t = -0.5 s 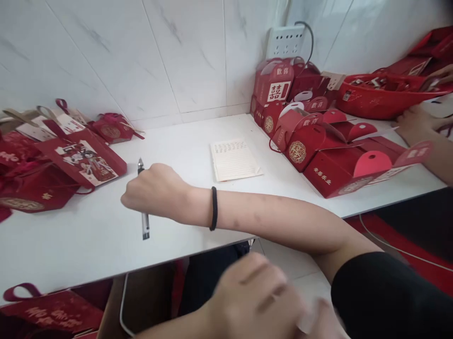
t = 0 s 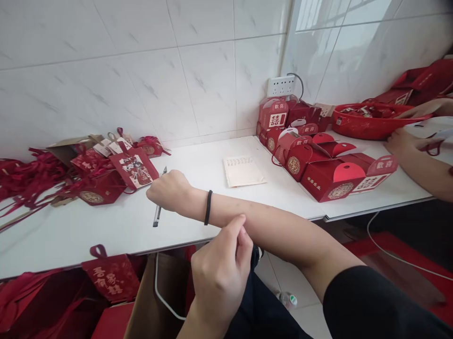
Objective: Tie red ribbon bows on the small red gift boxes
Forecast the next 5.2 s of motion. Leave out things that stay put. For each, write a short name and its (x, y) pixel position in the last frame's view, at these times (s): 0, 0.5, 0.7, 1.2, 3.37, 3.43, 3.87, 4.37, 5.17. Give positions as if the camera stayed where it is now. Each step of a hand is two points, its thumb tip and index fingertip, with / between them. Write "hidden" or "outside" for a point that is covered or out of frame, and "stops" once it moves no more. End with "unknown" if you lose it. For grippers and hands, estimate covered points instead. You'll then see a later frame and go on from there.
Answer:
black and clear pen: (160, 198) (155, 201) (154, 203) (156, 202) (155, 204) (157, 202) (165, 188) (169, 186) (170, 186)
left hand: (239, 229)/(242, 219) (242, 243)/(245, 233) (244, 248)/(250, 241) (247, 248)/(254, 242) (273, 258)/(276, 244) (275, 260)/(277, 247) (272, 255)/(270, 237) (273, 256)/(275, 243) (273, 259)/(279, 252)

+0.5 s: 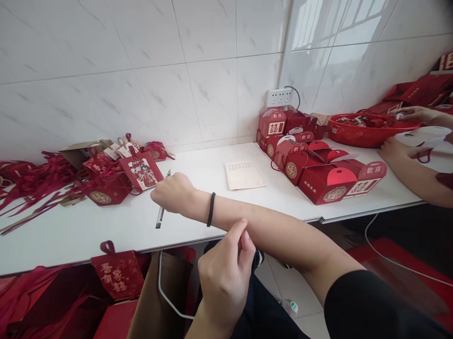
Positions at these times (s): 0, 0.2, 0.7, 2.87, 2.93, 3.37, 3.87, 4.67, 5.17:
black and clear pen: (163, 200) (162, 201) (164, 200) (164, 202) (165, 200) (172, 188) (176, 186) stops
left hand: (242, 234)/(246, 225) (245, 238)/(250, 232) (247, 239)/(253, 233) (269, 248)/(272, 235) (271, 250)/(274, 238) (269, 246)/(268, 230) (271, 248)/(272, 236) (270, 251)/(275, 244) (271, 250)/(274, 238)

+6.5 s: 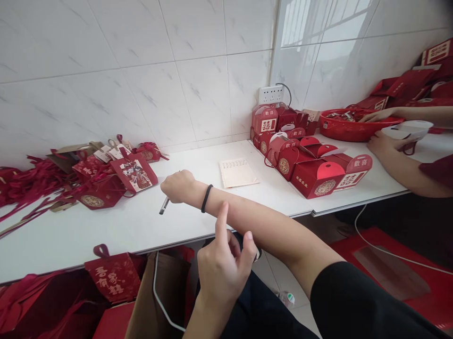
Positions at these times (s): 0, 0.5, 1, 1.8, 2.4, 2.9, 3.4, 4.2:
black and clear pen: (167, 199) (165, 200) (163, 204) (167, 214) (254, 163) (257, 161) (260, 168) (260, 168)
red gift box with wedding couple picture: (134, 173) (134, 173) (134, 173) (134, 173) (128, 178) (133, 177) (211, 167) (210, 173)
left hand: (245, 233)/(224, 205) (286, 268)/(275, 230) (289, 266)/(274, 226) (283, 272)/(276, 278) (141, 177)/(141, 166) (122, 164)/(123, 164) (203, 154)/(206, 154) (208, 161)/(213, 159)
right hand: (173, 192)/(172, 194) (170, 193)/(169, 195) (169, 199)/(166, 201) (165, 210)/(170, 211) (255, 163)/(247, 161) (256, 165)/(252, 164) (215, 156)/(213, 149) (216, 162)/(213, 162)

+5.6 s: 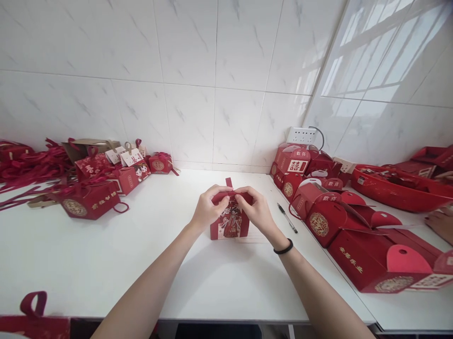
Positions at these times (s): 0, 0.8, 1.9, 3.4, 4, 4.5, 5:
red gift box with wedding couple picture: (230, 218) (230, 217) (228, 220) (228, 219) (224, 222) (210, 262) hidden
left hand: (228, 197)/(233, 192) (228, 197)/(233, 192) (228, 197)/(232, 192) (227, 197)/(225, 182) (227, 197)/(234, 195) (223, 210)/(232, 206) (210, 277)/(205, 245)
right hand: (238, 195)/(234, 195) (237, 197)/(234, 196) (237, 197)/(235, 198) (237, 197)/(235, 197) (236, 198)/(234, 198) (233, 211)/(234, 208) unknown

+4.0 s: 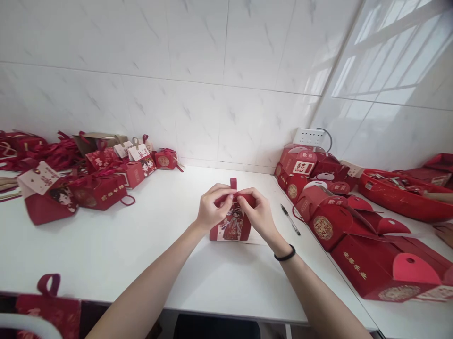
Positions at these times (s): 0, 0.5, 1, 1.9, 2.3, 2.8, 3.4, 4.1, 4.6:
red gift box with wedding couple picture: (231, 220) (235, 235) (225, 293) hidden hidden hidden outside hidden hidden
left hand: (232, 196)/(239, 195) (228, 209)/(237, 205) (214, 274)/(209, 242) outside unknown
right hand: (241, 198)/(239, 198) (238, 211)/(239, 207) unknown

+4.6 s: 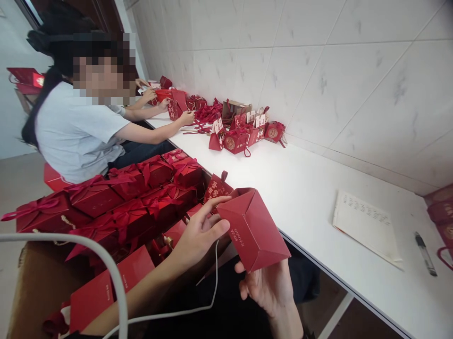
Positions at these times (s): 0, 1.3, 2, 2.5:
red gift box with wedding couple picture: (252, 229) (168, 207) (181, 197) (198, 208)
left hand: (230, 220)/(231, 200) (153, 209)/(169, 212) (177, 213)/(170, 202) (196, 205)/(201, 191)
right hand: (276, 236)/(236, 239) (241, 246)/(247, 258) (242, 244)/(247, 257) (244, 241)/(243, 252)

